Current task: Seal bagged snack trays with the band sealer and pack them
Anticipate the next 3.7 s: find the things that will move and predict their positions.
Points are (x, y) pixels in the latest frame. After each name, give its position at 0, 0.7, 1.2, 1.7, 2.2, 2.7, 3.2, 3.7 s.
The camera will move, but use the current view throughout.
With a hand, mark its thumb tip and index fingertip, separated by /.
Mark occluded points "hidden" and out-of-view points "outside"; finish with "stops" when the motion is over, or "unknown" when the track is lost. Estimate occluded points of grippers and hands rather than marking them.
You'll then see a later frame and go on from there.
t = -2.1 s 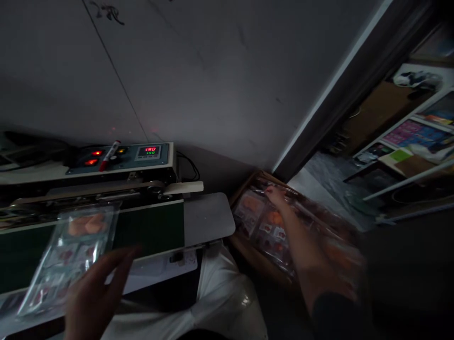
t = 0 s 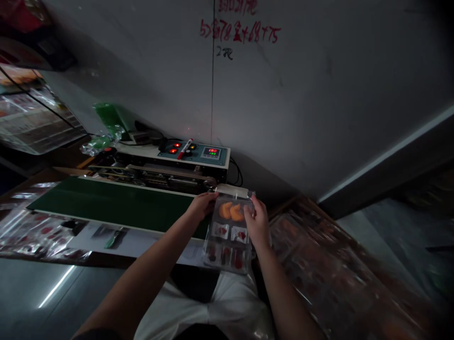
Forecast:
bagged snack tray: (229, 231) (204, 223) (45, 203) (45, 203) (45, 203) (45, 203) (45, 203) hidden
bagged snack tray: (282, 236) (282, 236) (282, 236) (288, 233) (297, 261) (236, 256) (238, 237) (235, 240)
left hand: (221, 194)/(217, 195) (203, 190)/(201, 194) unknown
right hand: (247, 206)/(250, 196) (228, 202)/(233, 193) (247, 204)/(252, 197) (310, 216)/(313, 221) (357, 228)/(352, 220) (247, 182)/(248, 181) (267, 199)/(258, 202) (251, 205)/(249, 209)

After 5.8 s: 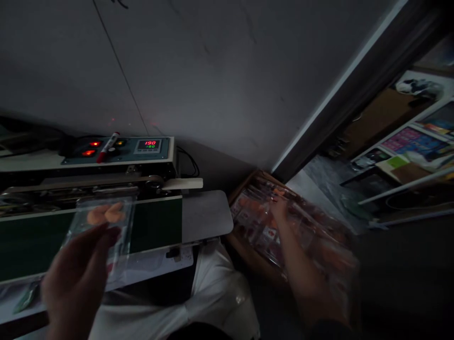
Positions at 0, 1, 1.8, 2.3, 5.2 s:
bagged snack tray: (270, 227) (187, 232) (191, 234) (190, 293) hidden
left hand: (113, 233)/(110, 226) (167, 199)/(166, 201) (179, 213)/(183, 212) (178, 261)/(181, 259) unknown

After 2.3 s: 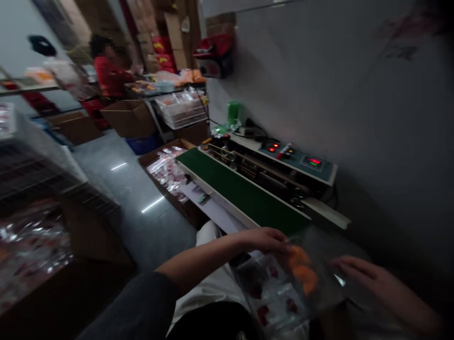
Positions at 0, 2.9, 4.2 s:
bagged snack tray: (284, 283) hidden outside
right hand: (337, 264)/(333, 259) outside outside

